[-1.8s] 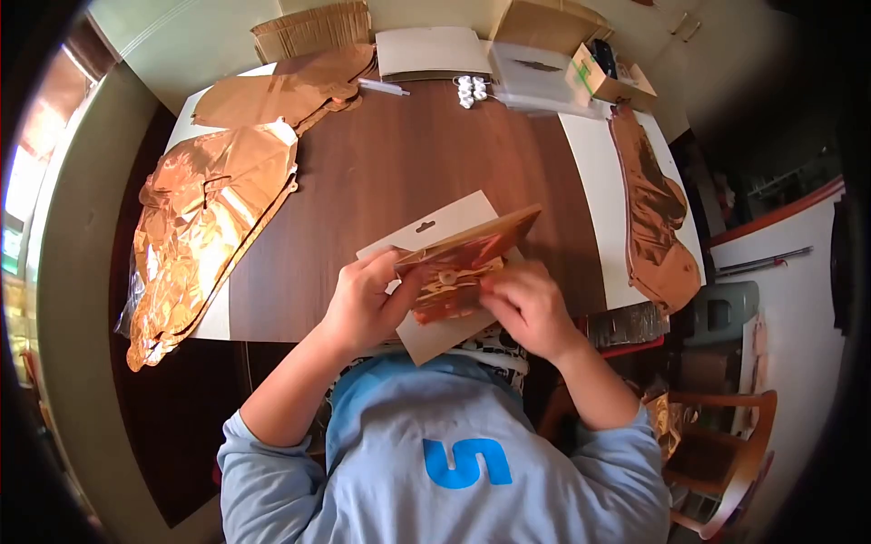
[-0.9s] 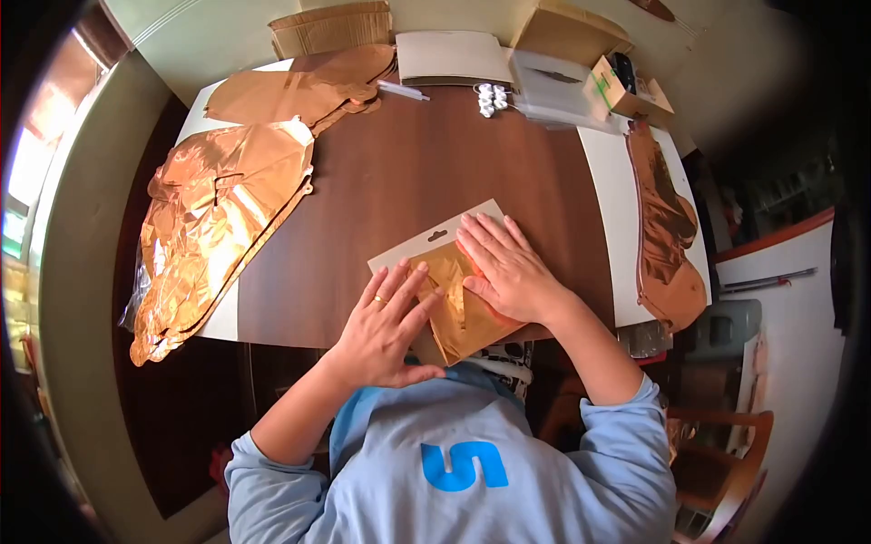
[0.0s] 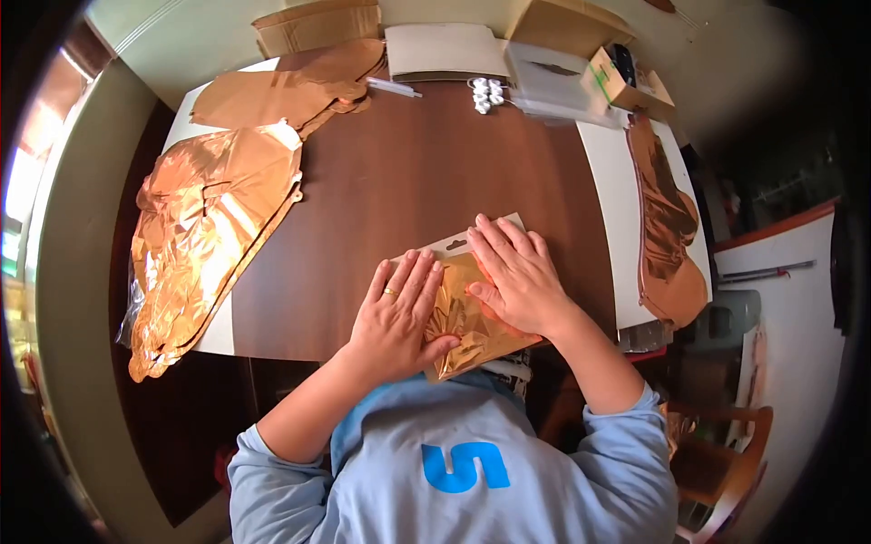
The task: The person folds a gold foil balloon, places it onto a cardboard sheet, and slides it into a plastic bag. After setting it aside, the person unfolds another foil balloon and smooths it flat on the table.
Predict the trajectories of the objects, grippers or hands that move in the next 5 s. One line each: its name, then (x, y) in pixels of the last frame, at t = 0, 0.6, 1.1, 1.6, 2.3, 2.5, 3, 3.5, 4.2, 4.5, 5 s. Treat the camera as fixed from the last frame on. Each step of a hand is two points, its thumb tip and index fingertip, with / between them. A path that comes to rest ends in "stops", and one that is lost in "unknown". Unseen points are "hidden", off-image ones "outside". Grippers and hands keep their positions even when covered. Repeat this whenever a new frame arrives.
folded gold foil balloon: (463, 310) (507, 329) (550, 303) (571, 307) (589, 295) (540, 327) (517, 348) (513, 361) (510, 346) (481, 346) (446, 391)
white cardboard backing sheet: (460, 296) (509, 316) (561, 291) (583, 295) (598, 285) (546, 324) (517, 351) (514, 362) (515, 347) (482, 345) (449, 383)
clear plastic bag: (555, 78) (555, 78) (555, 78) (560, 80) (586, 106) (530, 180) (478, 244) (473, 252) (497, 250) (465, 246) (419, 284)
left hand: (459, 340)/(435, 266) (479, 362)/(463, 284) (551, 113)/(544, 105) (546, 88)/(541, 83) (581, 112)/(582, 100) (513, 212)/(517, 197) (451, 304)/(447, 295) (447, 313)/(443, 310) (468, 326)/(469, 317) (398, 301)/(360, 250) (400, 380)/(407, 354)
right hand: (471, 287)/(476, 231) (522, 358)/(515, 352) (573, 333)/(557, 334) (592, 336)/(581, 344) (622, 315)/(612, 323) (579, 337)/(569, 346) (548, 365)/(539, 374) (545, 384)/(530, 392) (523, 381)/(511, 381) (505, 380)/(494, 377) (520, 413)/(484, 393)

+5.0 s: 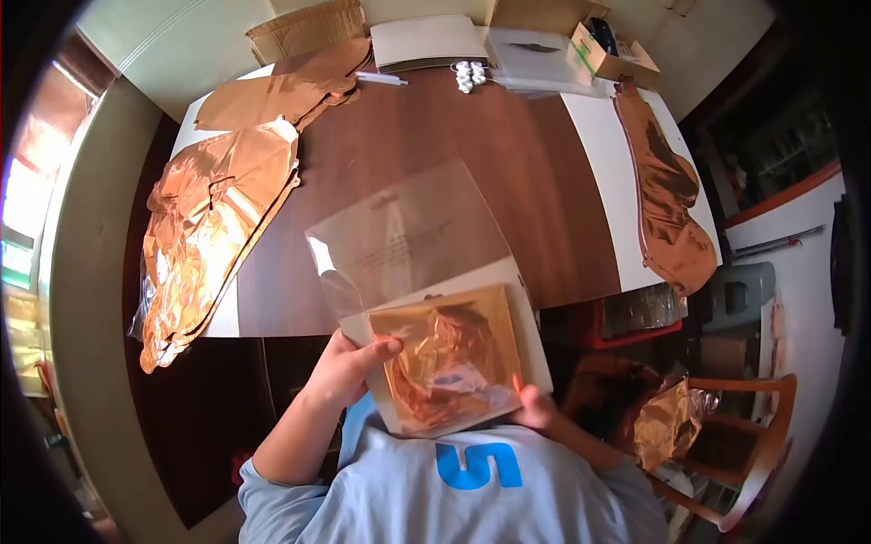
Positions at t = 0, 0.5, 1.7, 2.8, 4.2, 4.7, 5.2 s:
folded gold foil balloon: (446, 360) (462, 379) (443, 306) (449, 284) (455, 292) (451, 301) (448, 303)
white cardboard backing sheet: (446, 348) (459, 372) (441, 302) (446, 274) (455, 282) (448, 291) (445, 293)
clear plastic bag: (408, 245) (459, 274) (435, 292) (442, 270) (454, 276) (448, 286) (444, 290)
left hand: (395, 344)/(403, 321) (401, 323)/(414, 298) (414, 380)/(347, 307) (453, 278)/(414, 202) (427, 205)/(412, 193) (421, 225)/(414, 235) (418, 218)/(408, 230)
right hand: (527, 385)/(490, 367) (538, 304)/(512, 300) (502, 363)/(498, 337) (470, 340)/(455, 333) (477, 345)/(459, 344) (480, 352)/(461, 351) (476, 357)/(460, 355)

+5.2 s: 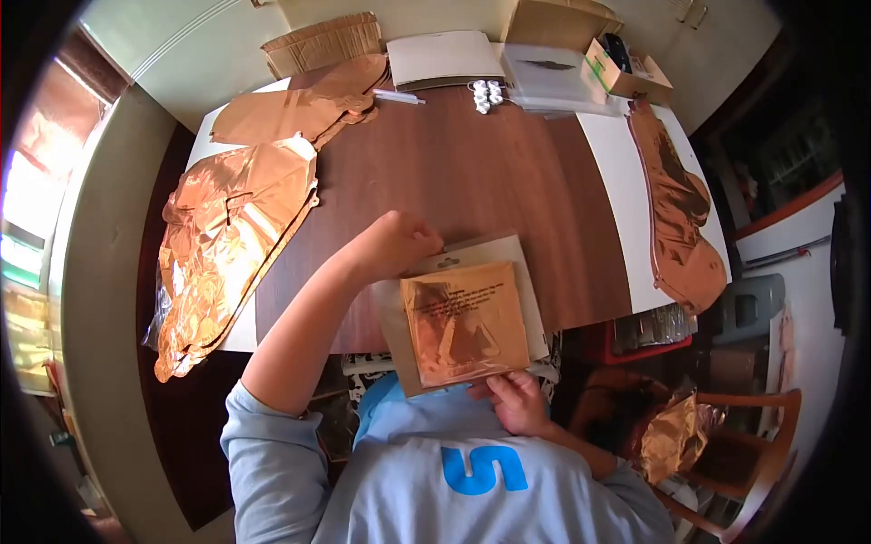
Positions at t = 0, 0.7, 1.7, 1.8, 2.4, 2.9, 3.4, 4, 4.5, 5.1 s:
folded gold foil balloon: (464, 324) (466, 325) (459, 305) (445, 298) (444, 285) (445, 283) stops
white cardboard backing sheet: (461, 314) (465, 315) (454, 292) (441, 287) (439, 276) (442, 275) stops
clear plastic bag: (461, 311) (465, 313) (454, 292) (441, 287) (439, 277) (442, 276) stops
thin translucent straw: hidden hidden hidden hidden hidden hidden hidden (400, 98) (498, 327) (508, 296)
left hand: (437, 243)/(428, 253) (440, 238)/(432, 254) (449, 374)/(449, 318) (431, 362)/(437, 316) (421, 358)/(431, 311) (421, 347)/(431, 308) (440, 346)/(455, 304) (440, 347)/(447, 310) (439, 347)/(444, 327) (449, 338)/(451, 328)
right hand: (491, 377)/(475, 374) (492, 378)/(477, 369) (484, 362)/(471, 357) (492, 364)/(476, 358) (490, 335)/(508, 316) (505, 338)/(497, 322) (454, 153)/(454, 152) (420, 97)/(419, 97) (537, 329)/(539, 322) (511, 323)/(522, 301)

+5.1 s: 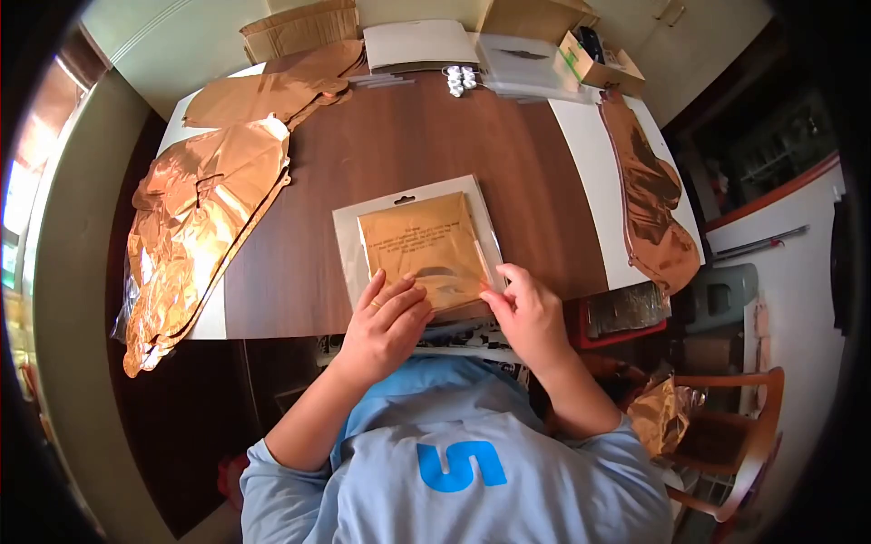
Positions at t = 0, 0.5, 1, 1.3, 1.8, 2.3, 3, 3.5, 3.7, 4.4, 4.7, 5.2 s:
folded gold foil balloon: (422, 253) (416, 252) (415, 245) (415, 243) (418, 244) (417, 245) (413, 254) (420, 249) (420, 249) (420, 249) (430, 262) (434, 276)
white cardboard backing sheet: (418, 246) (412, 246) (413, 240) (414, 239) (416, 239) (416, 240) (410, 249) (416, 246) (416, 246) (416, 246) (426, 257) (431, 269)
clear plastic bag: (418, 248) (412, 247) (413, 241) (414, 240) (416, 240) (416, 241) (410, 250) (416, 247) (416, 247) (416, 247) (426, 258) (431, 269)
thin translucent straw: (485, 269) (470, 257) (469, 239) (474, 231) (474, 231) (474, 231) hidden hidden hidden hidden hidden hidden
left hand: (425, 315)/(428, 303) (418, 317)/(422, 304) (465, 292)/(474, 273) (467, 296)/(480, 267) (460, 307)/(485, 287) (459, 306)/(486, 285) (425, 330)/(426, 322) (271, 430)/(271, 433) (294, 440)/(288, 433) (374, 348)/(366, 324) (367, 322)/(355, 288) (399, 334)/(413, 300)
right hand: (489, 298)/(499, 274) (491, 295)/(491, 277) (499, 315)/(500, 291) (503, 317)/(504, 292) (508, 325)/(514, 320) (514, 315)/(519, 315) (474, 314)/(481, 308) (479, 325)/(482, 311) (483, 326)/(483, 310) (494, 323)/(487, 294) (491, 298)/(503, 294) (506, 317)/(510, 281)

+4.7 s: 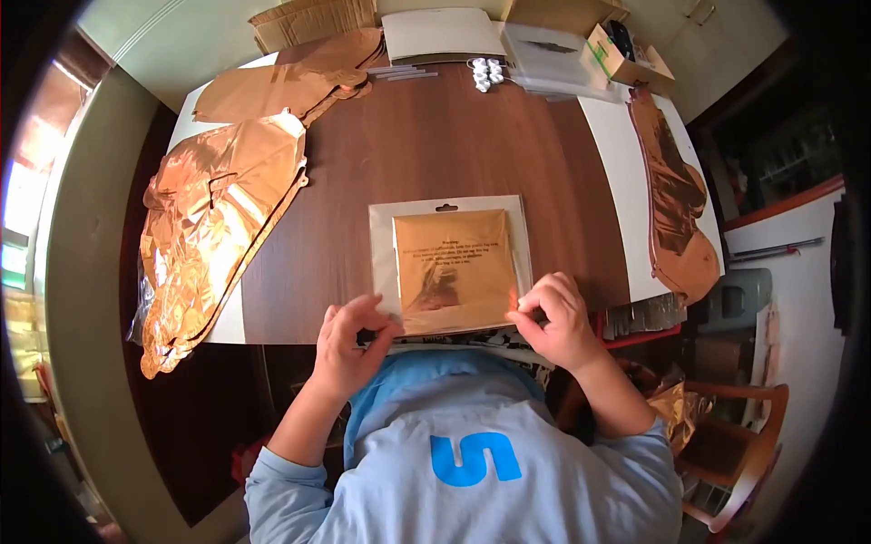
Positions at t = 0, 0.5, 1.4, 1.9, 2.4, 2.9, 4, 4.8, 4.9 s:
folded gold foil balloon: (455, 271) (458, 284) (659, 320) hidden hidden hidden hidden hidden hidden
white cardboard backing sheet: (450, 265) (455, 277) (657, 323) hidden hidden hidden hidden hidden hidden
clear plastic bag: (450, 267) (455, 277) (657, 322) hidden hidden hidden hidden hidden hidden
gold foil letter A balloon: (218, 223) (218, 223) (218, 223) (218, 223) (213, 214) (200, 227) (356, 86) (440, 188) (445, 227)
left hand: (389, 332)/(378, 299) (420, 342)/(437, 310) (410, 372)/(422, 369) (358, 373)/(368, 363) (211, 270)/(204, 264) (193, 234)/(191, 240) (227, 205)/(195, 184) (377, 298)/(356, 275) (395, 253)/(382, 218)
right hand: (515, 311)/(527, 309) (529, 330)/(536, 296) (674, 328)/(676, 323) (615, 293)/(616, 292) (481, 328)/(484, 326) (216, 230)/(210, 217) (460, 44)/(411, 46) (563, 234)/(571, 234) (522, 224)/(532, 199)

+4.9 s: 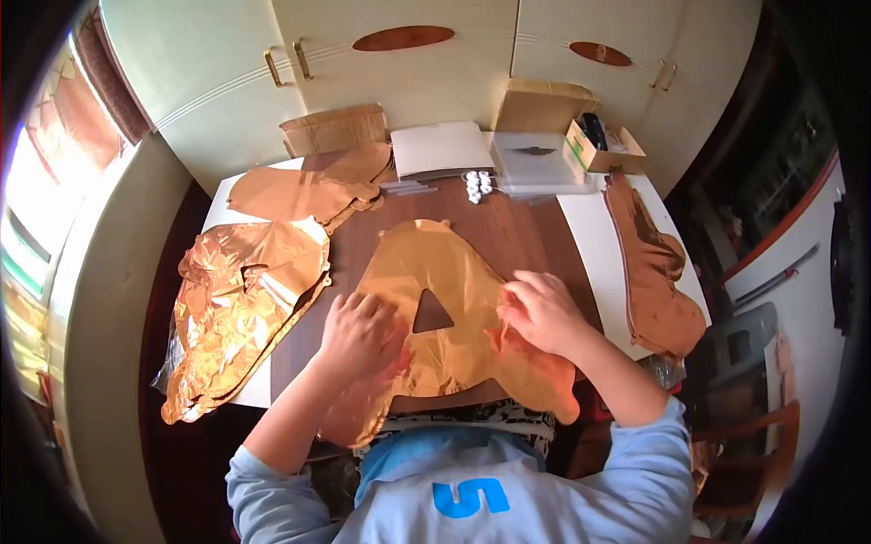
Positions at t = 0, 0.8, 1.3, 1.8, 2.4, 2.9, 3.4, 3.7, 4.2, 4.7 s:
gold foil letter A balloon: (442, 320) (383, 326) stops
long copper-gold foil balloon: (653, 272) (645, 260) (640, 257) (693, 266) (797, 326) (468, 323) (445, 313) (445, 304) stops
left hand: (403, 340)/(393, 312) (432, 306)/(438, 266) (591, 257)/(596, 244) (637, 271)/(624, 226) (642, 256)/(629, 214) (384, 345)/(380, 303) (383, 351)/(374, 309) (353, 233)/(351, 225) (367, 191)/(367, 191) (359, 173)/(354, 176)
right hand: (505, 314)/(514, 293) (623, 220)/(634, 223) (626, 219)/(632, 226) (713, 238)/(709, 240) (802, 283)/(795, 275) (430, 225)/(436, 232) (436, 265)/(434, 238) (440, 261)/(435, 235) (425, 230)/(424, 217) (380, 194)/(375, 191)

